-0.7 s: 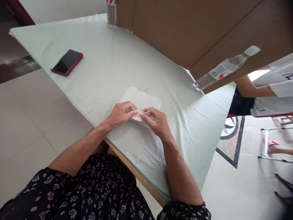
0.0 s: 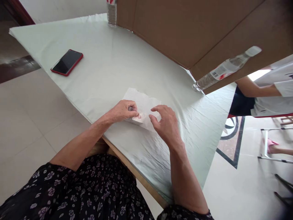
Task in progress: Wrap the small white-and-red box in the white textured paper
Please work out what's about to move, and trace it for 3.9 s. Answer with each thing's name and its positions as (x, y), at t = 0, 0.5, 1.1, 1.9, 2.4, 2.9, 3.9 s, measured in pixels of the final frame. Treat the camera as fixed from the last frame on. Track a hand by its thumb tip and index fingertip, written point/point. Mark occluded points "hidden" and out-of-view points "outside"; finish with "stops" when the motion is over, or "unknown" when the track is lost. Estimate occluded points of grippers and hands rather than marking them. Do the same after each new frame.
small white-and-red box: (139, 118) (135, 117) (131, 115) (132, 116) (135, 117) (138, 118) (143, 120)
white textured wrapping paper: (141, 109) (139, 107) (137, 106) (140, 105) (144, 105) (146, 106) (147, 111)
left hand: (140, 115)/(136, 115) (126, 110)/(127, 106) (120, 111)/(114, 106) (125, 113)/(119, 113) (131, 111)/(129, 110) (134, 117)/(138, 118) (136, 116)/(140, 115)
right hand: (150, 115)/(149, 113) (139, 119)/(135, 118) (137, 119)/(133, 116) (136, 118)/(134, 117) (134, 122)/(134, 109) (145, 123)/(140, 123) (148, 117)/(157, 110)

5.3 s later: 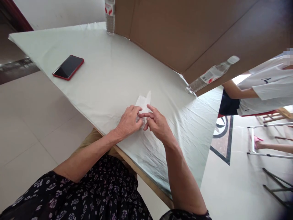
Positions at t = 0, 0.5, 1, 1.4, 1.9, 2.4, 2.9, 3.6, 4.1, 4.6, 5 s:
white textured wrapping paper: (143, 106) (143, 105) (143, 108) (144, 109) (144, 108) (144, 110) (140, 122) (139, 122) (138, 122) (139, 117) (138, 117)
left hand: (138, 118)/(142, 111) (139, 118)/(140, 118) (139, 118)/(141, 118) (140, 118)/(145, 115) (140, 119)/(143, 118) (138, 118)/(139, 115) (140, 120)/(138, 116) (133, 122)/(138, 118) (138, 115)/(133, 119) (137, 124)/(139, 108) (138, 124)/(139, 107)
right hand: (147, 118)/(145, 105) (146, 116)/(145, 106) (144, 107)/(146, 108) (144, 105)/(147, 108) (145, 101)/(145, 101) (146, 106)/(145, 106) (144, 123)/(142, 122) (142, 125)/(141, 119) (138, 125)/(139, 118) (140, 124)/(146, 114) (137, 123)/(138, 116)

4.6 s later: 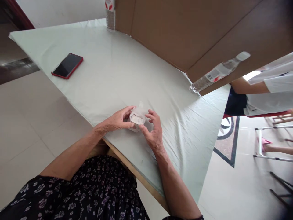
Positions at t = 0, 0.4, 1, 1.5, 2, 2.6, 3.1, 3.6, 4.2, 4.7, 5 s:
small white-and-red box: (136, 121) (135, 121) (136, 122) (134, 125) (134, 124) (134, 123) (134, 118) (134, 118) (135, 112) stops
left hand: (135, 125)/(138, 108) (136, 125)/(138, 107) (135, 122)/(137, 107) (134, 123)/(138, 109) (133, 122)/(138, 107) (133, 120)/(136, 107) (133, 113)/(135, 107) (132, 113)/(135, 106) (120, 101)/(122, 99) (115, 99)/(116, 97) (105, 101)/(107, 100)
right hand: (139, 125)/(145, 115) (136, 124)/(137, 116) (137, 122)/(144, 109) (141, 105)/(141, 104) (144, 106)/(143, 104) (142, 105)/(144, 108) (138, 115)/(136, 118) (135, 123)/(140, 107) (137, 120)/(145, 104) (152, 120)/(155, 112) (151, 119)/(154, 112)

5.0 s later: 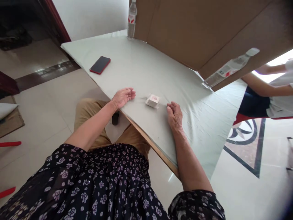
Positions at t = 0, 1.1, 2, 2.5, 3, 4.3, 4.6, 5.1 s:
small white-and-red box: (153, 100) (153, 100) (153, 100) (153, 100) (156, 102) (150, 90) (148, 94) (147, 89)
white textured wrapping paper: (152, 101) (152, 101) (152, 101) (152, 101) (155, 102) (150, 88) (150, 88) (149, 90)
left hand: (130, 91)/(132, 90) (128, 92)/(129, 90) (128, 92)/(129, 90) (130, 94)/(130, 92) (151, 96)/(155, 89) (145, 95)/(151, 82) (148, 89)/(151, 79) (147, 85)/(148, 88)
right hand: (167, 107)/(170, 102) (166, 109)/(168, 103) (165, 109)/(168, 103) (166, 110)/(169, 103) (153, 107)/(161, 92) (155, 81)/(153, 83) (160, 72)/(158, 75) (164, 69)/(163, 75)

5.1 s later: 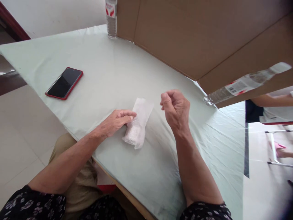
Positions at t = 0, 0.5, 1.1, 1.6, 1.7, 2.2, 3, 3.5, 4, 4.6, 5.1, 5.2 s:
small white-and-red box: (134, 134) (134, 134) (134, 134) (134, 134) (134, 134) (134, 134) (134, 134) (134, 134) (134, 134) (134, 134) (176, 123) (172, 118)
white textured wrapping paper: (138, 123) (141, 117) (138, 113) (137, 113) (137, 111) (135, 120) stops
left hand: (135, 118)/(137, 116) (131, 112)/(132, 110) (117, 109)/(120, 106) (129, 114)/(131, 103) (129, 113)/(130, 103) (124, 132)/(124, 119) (127, 135)/(129, 112) (129, 132)/(131, 114) (125, 140)/(128, 113) (126, 135)/(126, 109) stops
right hand: (159, 95)/(158, 100) (155, 111)/(156, 117) (158, 111)/(158, 116) (149, 104)/(144, 104) (149, 106)/(142, 107) (140, 131)/(141, 133) (163, 124)/(169, 109) (131, 139)/(137, 115) (143, 143)/(143, 118) (144, 138)/(144, 117) (170, 122)/(175, 115) (166, 120)/(170, 110)

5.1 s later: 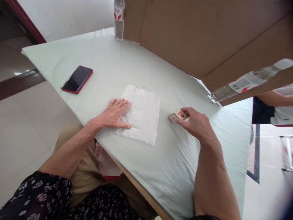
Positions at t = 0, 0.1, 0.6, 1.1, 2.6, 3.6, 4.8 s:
small white-and-red box: (178, 117) (173, 111) (137, 113) (138, 114) (138, 115) (139, 117) (131, 117)
white textured wrapping paper: (139, 114) (139, 114) (139, 114) (139, 114) (138, 105) (140, 109) (136, 107)
left hand: (130, 126)/(132, 103) (131, 127)/(132, 103) (130, 127)/(132, 104) (131, 127)/(132, 105) (137, 113)/(135, 115) (136, 114)/(133, 116) (124, 114)/(121, 108)
right hand: (172, 117)/(178, 111) (168, 114)/(173, 106) (140, 120)/(138, 107) (140, 119)/(139, 109) (141, 113)/(143, 116) (146, 114)/(147, 113) (138, 118)/(135, 119)

